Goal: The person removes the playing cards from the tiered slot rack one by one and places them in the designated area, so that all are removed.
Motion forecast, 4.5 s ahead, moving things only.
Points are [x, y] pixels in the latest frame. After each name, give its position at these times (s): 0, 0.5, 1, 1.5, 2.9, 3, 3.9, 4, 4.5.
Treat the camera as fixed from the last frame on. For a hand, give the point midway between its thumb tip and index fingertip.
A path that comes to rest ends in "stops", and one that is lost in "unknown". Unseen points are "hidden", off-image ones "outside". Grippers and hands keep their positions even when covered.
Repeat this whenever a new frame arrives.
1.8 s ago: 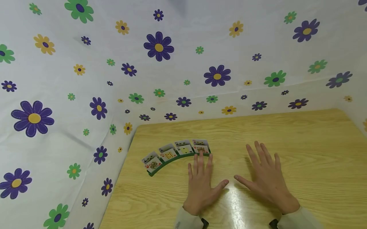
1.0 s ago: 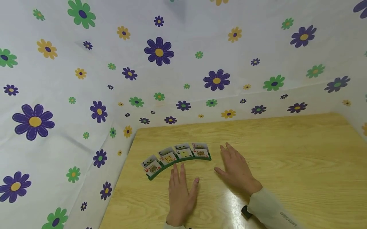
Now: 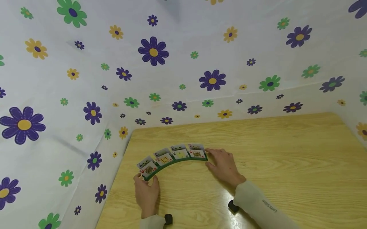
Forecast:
green curved card rack: [173, 162] [175, 162] [193, 159] [207, 157] [232, 157] stops
jack of hearts card: [197, 154] [199, 155] [220, 154] [233, 154] [262, 156] stops
two of spades card: [181, 154] [183, 155] [202, 152] [215, 151] [241, 151] stops
ten of diamonds card: [164, 159] [166, 160] [185, 156] [197, 153] [222, 151] stops
queen of hearts card: [149, 169] [151, 170] [168, 164] [180, 161] [204, 158] stops
left hand: [150, 173] [151, 173] [169, 169] [179, 166] [199, 162] stops
right hand: [206, 155] [207, 156] [226, 156] [239, 156] [266, 161] [266, 160] [272, 161] stops

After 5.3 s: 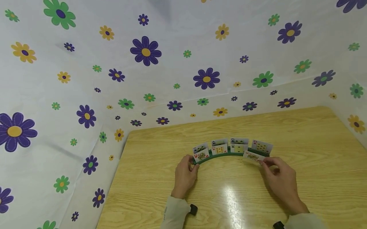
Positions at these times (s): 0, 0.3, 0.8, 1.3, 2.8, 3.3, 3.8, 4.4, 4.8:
jack of hearts card: [253, 157] [247, 160] [237, 167] [232, 172] [230, 183] stops
right hand: [260, 161] [253, 165] [244, 170] [240, 175] [240, 184] [248, 157] [247, 149] [247, 153] [246, 152]

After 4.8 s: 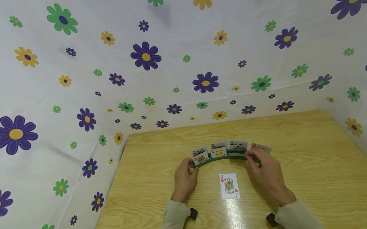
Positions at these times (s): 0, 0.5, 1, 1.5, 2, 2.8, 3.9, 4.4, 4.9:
two of spades card: [237, 154] [240, 156] [245, 170] [246, 178] [247, 184] stops
right hand: [245, 155] [248, 156] [251, 161] [250, 164] [250, 169] [251, 170] [248, 180] [241, 168] [232, 155]

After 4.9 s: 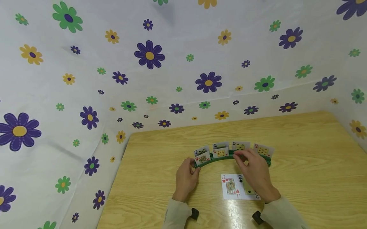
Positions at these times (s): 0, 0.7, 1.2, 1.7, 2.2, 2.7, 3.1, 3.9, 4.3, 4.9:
ten of diamonds card: [221, 153] [221, 154] [220, 154] [225, 154] [234, 159] [242, 164] [252, 171] [269, 181] [270, 184] [270, 185]
right hand: [234, 155] [227, 149] [228, 149] [234, 150] [242, 155] [250, 159] [258, 162] [270, 166] [271, 169] [270, 171]

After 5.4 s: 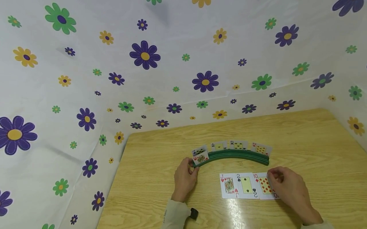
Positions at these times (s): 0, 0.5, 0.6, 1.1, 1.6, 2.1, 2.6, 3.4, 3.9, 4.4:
queen of hearts card: [201, 158] [201, 158] [201, 158] [201, 158] [201, 158] [201, 158] [201, 158] [201, 159] [202, 160] [210, 163]
right hand: [267, 171] [253, 168] [249, 167] [233, 163] [225, 160] [219, 158] [211, 154] [207, 154] [209, 155] [217, 158]

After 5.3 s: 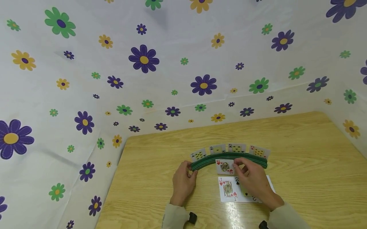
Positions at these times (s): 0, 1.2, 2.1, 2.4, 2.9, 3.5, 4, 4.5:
queen of hearts card: [225, 167] [245, 171] [269, 178] [279, 182] [284, 185] [283, 187] stops
right hand: [232, 163] [253, 165] [275, 169] [285, 172] [291, 174] [290, 175] [283, 169] [273, 159]

